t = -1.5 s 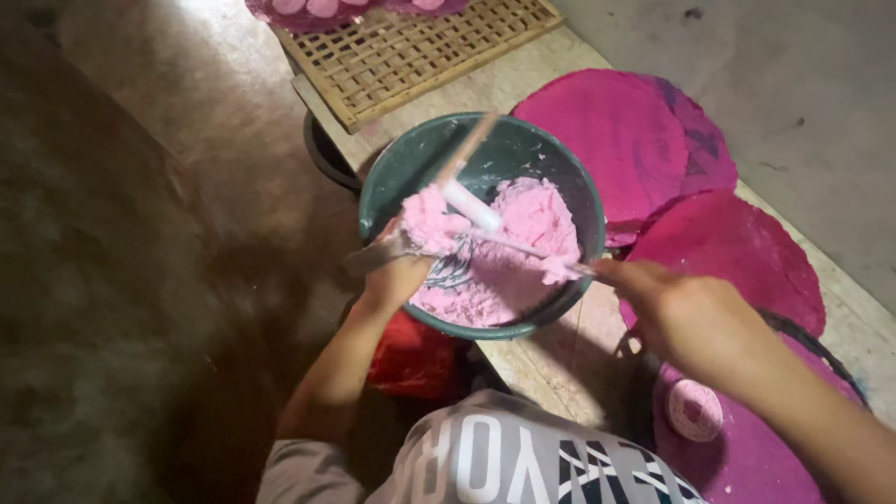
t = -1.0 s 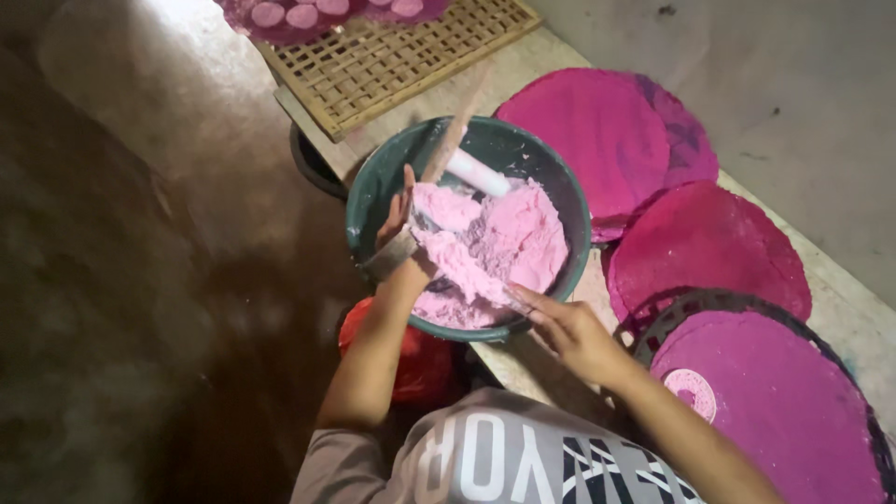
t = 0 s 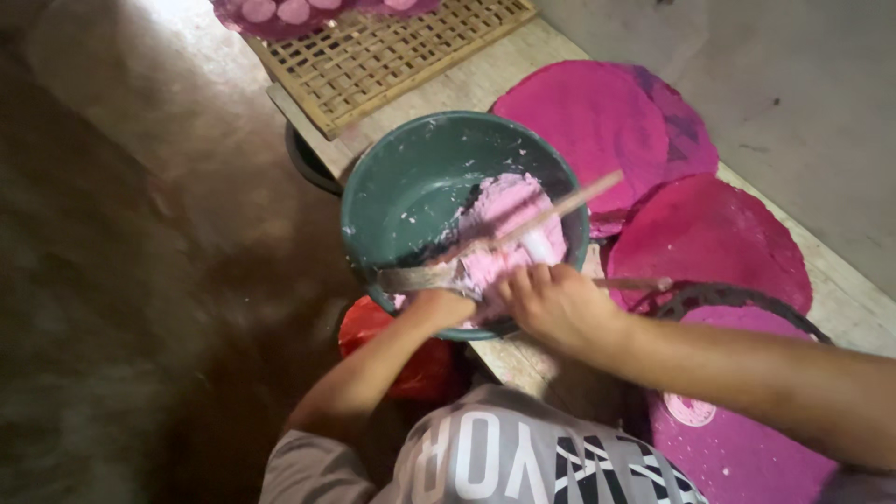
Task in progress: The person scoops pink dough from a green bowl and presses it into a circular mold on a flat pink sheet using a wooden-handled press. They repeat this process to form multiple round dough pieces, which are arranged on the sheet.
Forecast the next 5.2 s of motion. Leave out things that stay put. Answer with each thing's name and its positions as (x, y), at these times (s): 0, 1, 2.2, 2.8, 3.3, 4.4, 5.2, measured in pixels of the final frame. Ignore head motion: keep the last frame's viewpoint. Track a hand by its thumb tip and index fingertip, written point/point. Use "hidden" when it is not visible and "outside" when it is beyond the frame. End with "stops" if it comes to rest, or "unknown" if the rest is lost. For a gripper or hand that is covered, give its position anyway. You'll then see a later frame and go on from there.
wooden-handled dough press with brass barrel: (462, 266) (451, 245) (452, 245) (421, 206) (423, 206) (700, 395) (871, 442)
wooden spatula: (581, 283) (515, 269) (516, 270) (502, 298) (512, 294) hidden (560, 316)
left hand: (491, 274)/(495, 241) (466, 256)/(465, 242) (461, 258)/(458, 227) (429, 215)/(402, 168) (429, 206)/(393, 159) (623, 408)/(648, 386) (834, 378)/(861, 386)
right hand: (530, 290)/(515, 265) (562, 293)/(538, 272) (544, 287)/(522, 271) (521, 303)/(507, 276) (520, 297)/(511, 288) (844, 421)/outside outside

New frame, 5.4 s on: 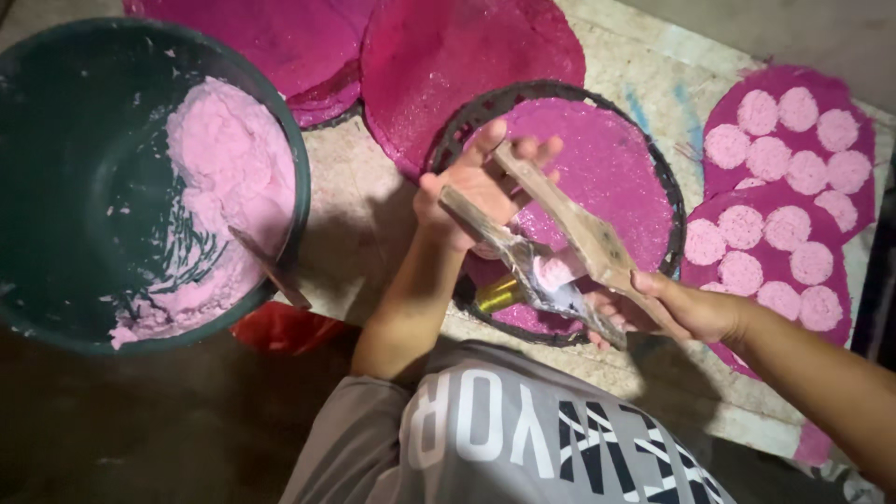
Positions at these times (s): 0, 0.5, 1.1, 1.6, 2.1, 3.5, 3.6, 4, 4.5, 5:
wooden-handled dough press with brass barrel: (567, 263) (537, 211) (554, 214) (638, 245) (688, 282) (692, 284) (691, 280) (707, 291) (771, 307) (752, 305)
white ring mold: (483, 235) (483, 235) (483, 235) (494, 236) (488, 240) (488, 206) (488, 222) (520, 237) (520, 237) (530, 236)
left hand: (433, 177)/(508, 122) (427, 117)/(446, 120) (456, 152)/(476, 169) (495, 231)/(507, 199) (478, 264)/(501, 236) (456, 245)/(448, 202) (473, 259)/(476, 228) (451, 241)/(415, 206) (482, 231)/(443, 184) (523, 270)/(525, 192)
right hand: (639, 271)/(588, 288) (589, 229)/(574, 273) (621, 236)/(574, 261) (688, 308)/(621, 268) (721, 366)/(640, 302) (675, 353)/(631, 293) (677, 353)/(629, 292) (686, 363)/(645, 298) (741, 372)/(703, 308) (721, 368)/(685, 305)

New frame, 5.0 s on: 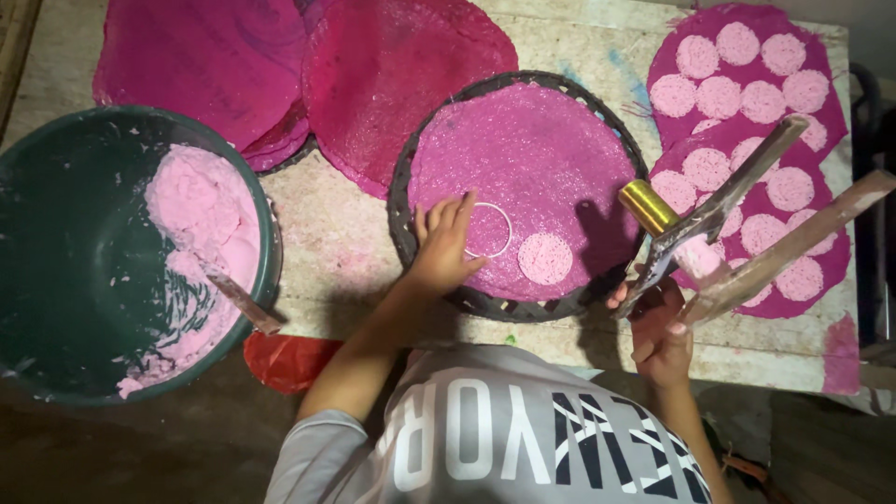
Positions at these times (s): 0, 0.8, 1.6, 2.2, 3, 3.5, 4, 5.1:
wooden-handled dough press with brass barrel: (700, 256) (533, 224) (497, 197) (505, 201) (550, 218) (681, 246) (675, 262) (658, 258)
white ring mold: (483, 230) (485, 239) (485, 239) (485, 239) (485, 239) (497, 234) (468, 196) (480, 246)
round black basket tray lined with a pink sheet: (524, 196) (524, 196) (524, 196) (524, 196) (524, 196) (524, 196) (537, 211) (513, 200)
left hand: (487, 264)/(470, 189) (404, 150)/(431, 146) (387, 147)/(402, 147) (397, 144)/(413, 146) (473, 234)/(466, 188) (496, 271)/(494, 196) (403, 206)/(400, 178) (484, 282)/(469, 197)
right hand: (677, 324)/(643, 269) (586, 220)/(585, 278) (530, 210)/(557, 236) (537, 206)/(569, 254) (600, 266)/(566, 262) (707, 311)/(652, 271) (708, 313)/(632, 285) (692, 317)/(615, 284)

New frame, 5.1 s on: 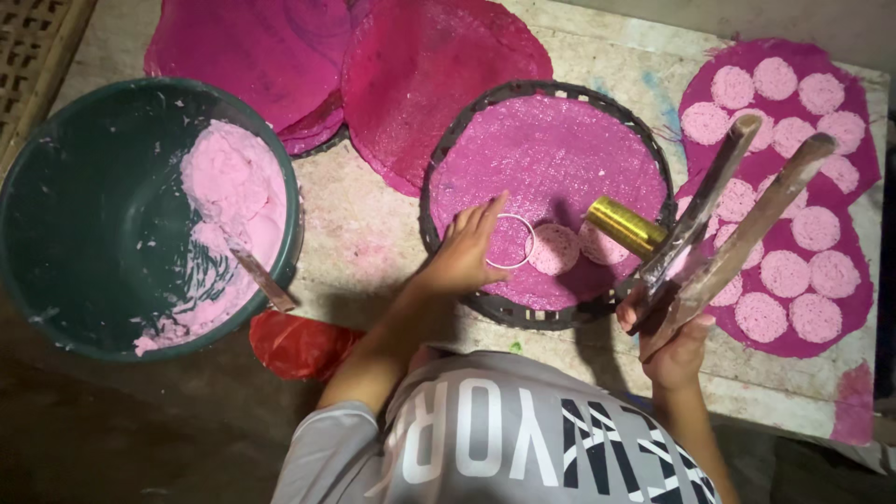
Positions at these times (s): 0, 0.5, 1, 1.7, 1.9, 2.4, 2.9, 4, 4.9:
wooden-handled dough press with brass barrel: (686, 266) (683, 271) (547, 240) (493, 214) (505, 199) (497, 211) (480, 225) (93, 291) (90, 268)
wooden spatula: (262, 279) (262, 279) (262, 279) (262, 279) (262, 279) (262, 279) (262, 279) (262, 279) (137, 252)
white ring mold: (507, 241) (495, 227) (495, 241) stops
left hand: (506, 277)/(501, 193) (498, 259)/(481, 177) (466, 187)/(487, 151) (397, 163)/(409, 176) (411, 152)/(422, 166) (412, 153)/(418, 169) (498, 257)/(513, 211) (117, 324)/(88, 297) (114, 301)/(44, 248)
right hand: (717, 325)/(639, 290) (717, 332)/(640, 297) (600, 259)/(582, 301) (526, 210)/(548, 240) (537, 198)/(564, 221) (532, 206)/(548, 233) (536, 280)/(567, 236) (99, 202)/(0, 171) (159, 263)/(157, 242)

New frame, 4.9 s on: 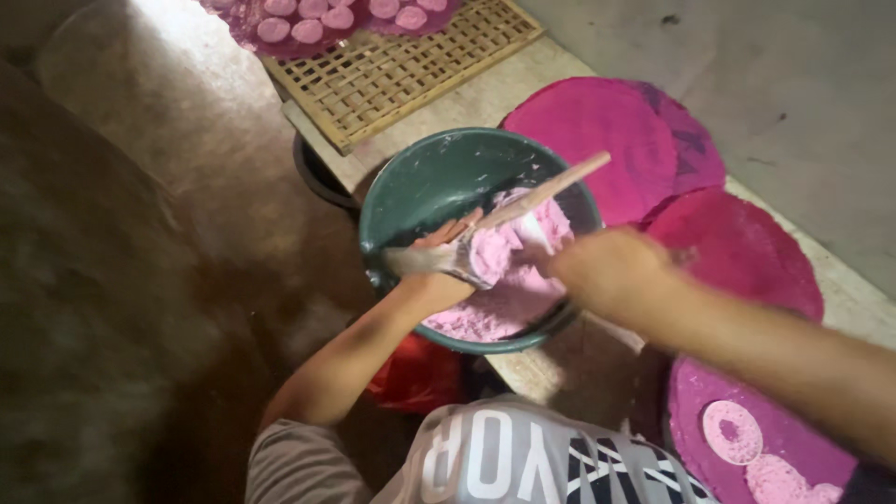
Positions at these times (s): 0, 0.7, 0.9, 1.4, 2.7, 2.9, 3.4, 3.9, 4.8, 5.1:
wooden-handled dough press with brass barrel: (487, 245) (438, 207) (458, 214) (486, 241) (474, 253) (433, 240) (432, 214) (437, 205) (440, 213) (623, 325)
wooden spatula: (546, 259) (527, 305) (566, 278) (593, 257) (608, 288) (570, 283) (541, 294) (541, 279) (570, 262) (580, 271)
left hand: (473, 272)/(483, 218) (451, 235)/(432, 196) (468, 235)/(447, 196) (482, 244)/(461, 194) (480, 268)/(483, 239) (443, 253)/(431, 222) (449, 226)/(395, 179) (460, 225)/(424, 188) (447, 267)/(455, 255) (572, 377)/(594, 336)
right hand: (558, 275)/(548, 259) (550, 324)/(538, 294) (566, 291)/(553, 261) (593, 273)/(583, 261) (532, 296)/(523, 277) (591, 298)/(574, 279) (558, 301)/(537, 282) (546, 299)/(537, 291) (563, 271)/(558, 229) (768, 306)/(702, 215)

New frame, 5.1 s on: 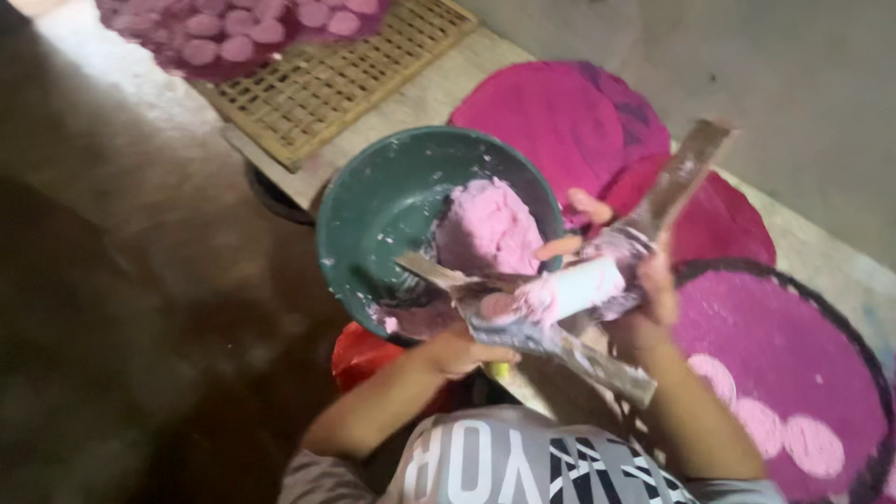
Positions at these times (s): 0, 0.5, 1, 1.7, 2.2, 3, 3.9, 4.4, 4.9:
wooden-handled dough press with brass barrel: (553, 298) (629, 390) (801, 371) (782, 374) (773, 385) outside outside outside outside
wooden spatula: (525, 252) (543, 264) stops
white ring mold: (708, 381) (708, 381) (708, 381) (708, 381) (708, 381) (712, 369) (711, 372) (693, 320) (690, 346)
left hand: (520, 355)/(537, 313) (630, 375)/(638, 374) (736, 290)/(812, 249) (702, 260)/(722, 266) (685, 303)/(700, 326) (687, 375)/(716, 361) (702, 409)/(712, 324) (654, 313)/(648, 279) (682, 370)/(689, 364)
right hand: (663, 260)/(606, 183) (656, 417)/(689, 372) (870, 443)/(779, 445) (830, 403)/(799, 464) (849, 428)/(784, 447) outside/(859, 480) outside/(855, 484) outside/(851, 485) outside/(834, 469)

